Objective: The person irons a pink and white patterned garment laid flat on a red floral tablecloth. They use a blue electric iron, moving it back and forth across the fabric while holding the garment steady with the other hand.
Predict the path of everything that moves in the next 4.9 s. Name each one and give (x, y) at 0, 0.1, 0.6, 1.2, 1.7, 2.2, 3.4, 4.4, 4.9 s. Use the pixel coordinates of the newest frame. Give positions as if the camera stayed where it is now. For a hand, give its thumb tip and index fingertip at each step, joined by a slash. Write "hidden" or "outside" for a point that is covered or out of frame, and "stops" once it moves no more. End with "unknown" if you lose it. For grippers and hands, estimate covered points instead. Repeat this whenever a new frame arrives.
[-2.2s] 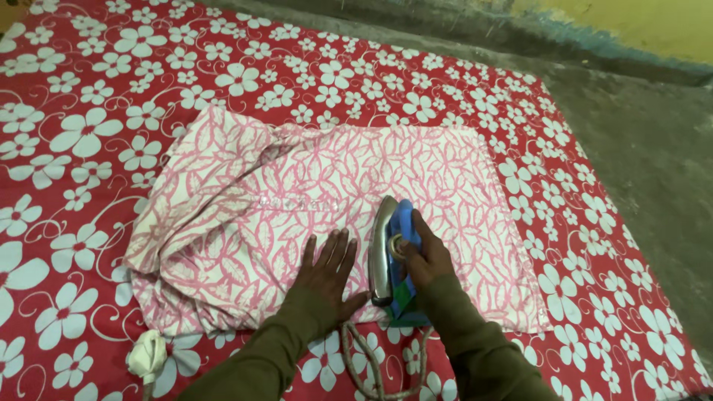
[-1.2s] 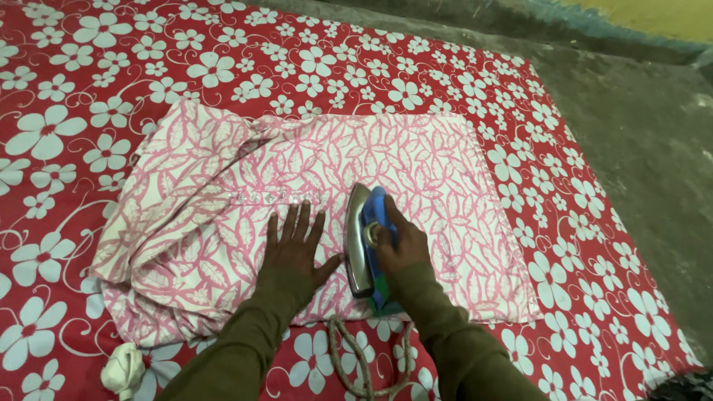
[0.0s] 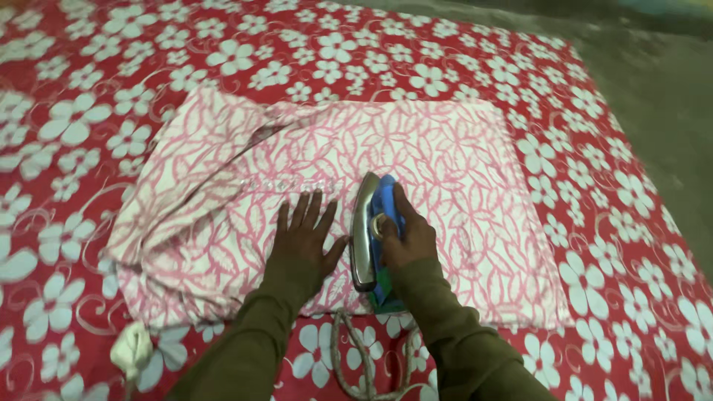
blue electric iron: (378, 236) (376, 240) (369, 229) (380, 239) (388, 225) (385, 249) (391, 217) (399, 233) (400, 218)
left hand: (346, 238)/(332, 200) (347, 239)/(336, 201) (335, 239)/(320, 203) (316, 261)/(300, 216) (344, 265)/(333, 220) (346, 271)/(326, 218) (354, 269)/(333, 211) (348, 267)/(328, 210) (365, 285)/(363, 242)
right hand: (387, 221)/(399, 187) (384, 221)/(398, 189) (377, 214)/(386, 188) (393, 238)/(400, 199) (391, 227)/(407, 186) (388, 279)/(411, 216) (400, 237)/(419, 184) (411, 254)/(427, 201) (410, 239)/(427, 184)

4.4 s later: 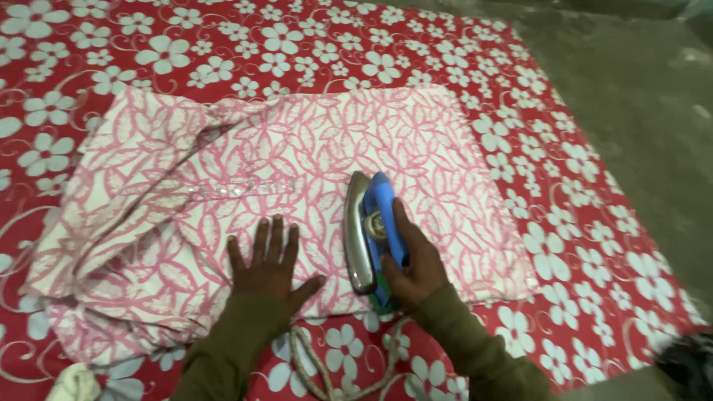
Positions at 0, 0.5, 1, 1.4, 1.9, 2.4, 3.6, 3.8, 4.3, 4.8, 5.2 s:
blue electric iron: (373, 236) (373, 220) (385, 259) (389, 223) (403, 273) (400, 234) (433, 270) (431, 243) (442, 252) (442, 230) (459, 254)
left hand: (323, 277)/(295, 219) (343, 295)/(336, 249) (334, 297)/(329, 251) (339, 293)/(333, 246) (331, 301)/(326, 253) (334, 295)/(326, 248) (333, 295)/(327, 250) (333, 293)/(328, 248) stops
right hand: (389, 257)/(400, 199) (385, 242)/(398, 183) (399, 282)/(411, 225) (400, 241)/(414, 185) (418, 292)/(424, 238) (411, 236)/(422, 192) (441, 273)/(438, 262) (441, 244)/(434, 235) (451, 235)/(449, 249) (452, 207)/(449, 222) (470, 236)/(469, 247)

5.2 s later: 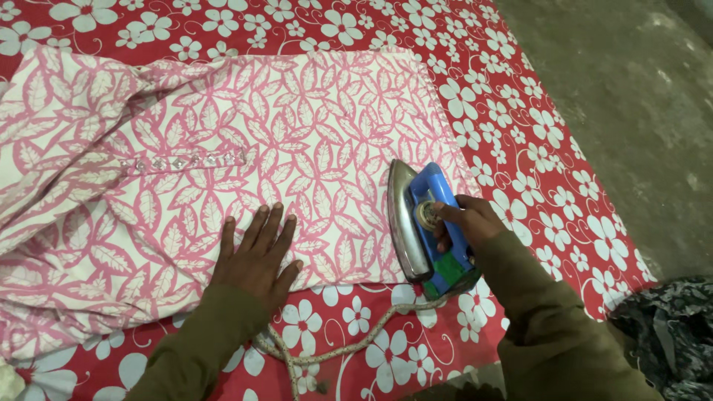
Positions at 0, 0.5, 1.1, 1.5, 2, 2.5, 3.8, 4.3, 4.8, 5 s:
blue electric iron: (427, 226) (431, 202) (447, 197) (456, 219) (458, 200) (463, 212) (477, 213) (479, 201) (457, 220) (454, 198)
right hand: (438, 207)/(437, 219) (441, 180)/(441, 192) (460, 175)/(458, 184) (466, 199)/(464, 207) (468, 179)/(468, 189) (474, 192)/(470, 198) (488, 193)/(485, 196) (491, 180)/(490, 189) (466, 196)/(466, 206) (462, 174)/(461, 186)

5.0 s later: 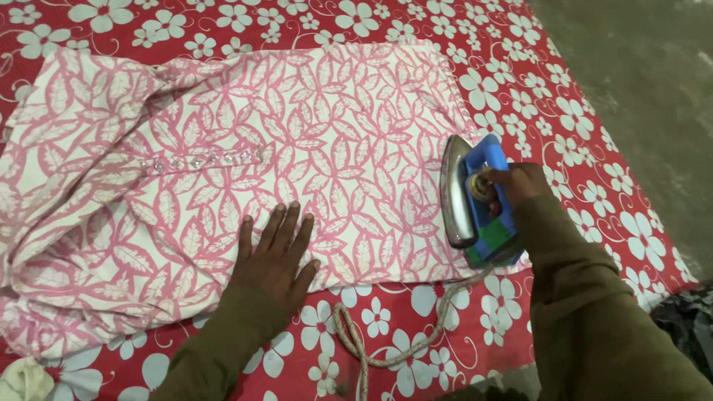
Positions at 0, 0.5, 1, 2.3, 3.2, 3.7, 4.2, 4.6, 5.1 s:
blue electric iron: (478, 197) (462, 218) (458, 202) (430, 208) (402, 215) (424, 222) (369, 231) (405, 234) (372, 241)
left hand: (312, 265)/(307, 217) (301, 266)/(283, 213) (298, 267)/(275, 211) (300, 265)/(277, 206) (300, 266)/(275, 209) (285, 275)/(245, 200) (287, 281)/(247, 198) stops
right hand: (486, 172)/(486, 184) (470, 196)/(469, 204) (463, 178)/(462, 187) (432, 167)/(437, 199) (401, 187)/(416, 198) (435, 204)/(436, 195) (364, 219)/(379, 208) (406, 212)/(417, 226) (368, 233)/(380, 224)

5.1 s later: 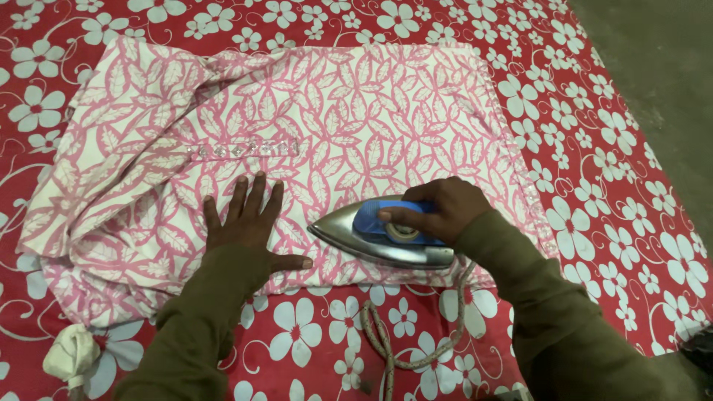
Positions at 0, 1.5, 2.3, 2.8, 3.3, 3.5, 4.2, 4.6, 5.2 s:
blue electric iron: (391, 233) (406, 222) (406, 218) (365, 220) (345, 223) (351, 223) (367, 189) (365, 199) (363, 212)
left hand: (308, 267)/(278, 183) (310, 268)/(278, 184) (310, 266)/(277, 182) (314, 268)/(281, 184) (330, 256)/(282, 181) (329, 260)/(299, 192) (339, 240)/(320, 186) (330, 228)/(321, 187) (325, 230)/(318, 189)
right hand: (388, 223)/(399, 218) (400, 207)/(414, 212) (398, 197)/(421, 212) (356, 195)/(384, 210) (353, 204)/(363, 216) (357, 201)/(354, 208) (373, 179)/(382, 136) (370, 198)/(384, 143) (370, 209)/(384, 156)

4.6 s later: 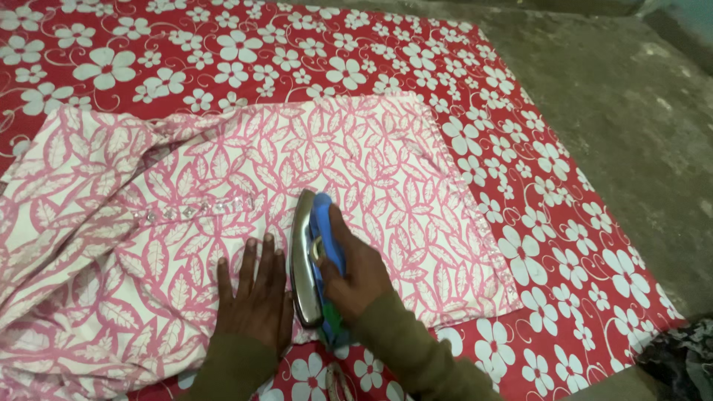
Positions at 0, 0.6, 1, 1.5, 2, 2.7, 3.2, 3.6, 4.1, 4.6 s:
blue electric iron: (319, 262) (318, 276) (310, 262) (316, 288) (308, 272) (303, 270) (306, 297) (296, 280) (285, 290) (295, 299)
left hand: (288, 292)/(276, 249) (284, 294)/(274, 251) (276, 285)/(265, 243) (272, 285)/(264, 246) (268, 283)/(257, 244) (271, 280)/(260, 241) (253, 279)/(238, 240) stops
right hand: (324, 260)/(334, 203) (325, 272)/(335, 216) (317, 262)/(326, 204) (322, 288)/(329, 227) (319, 275)/(328, 219) (304, 269)/(315, 210) (311, 302)/(322, 237) (299, 284)/(314, 223) (289, 296)/(301, 232) (302, 306)/(309, 240)

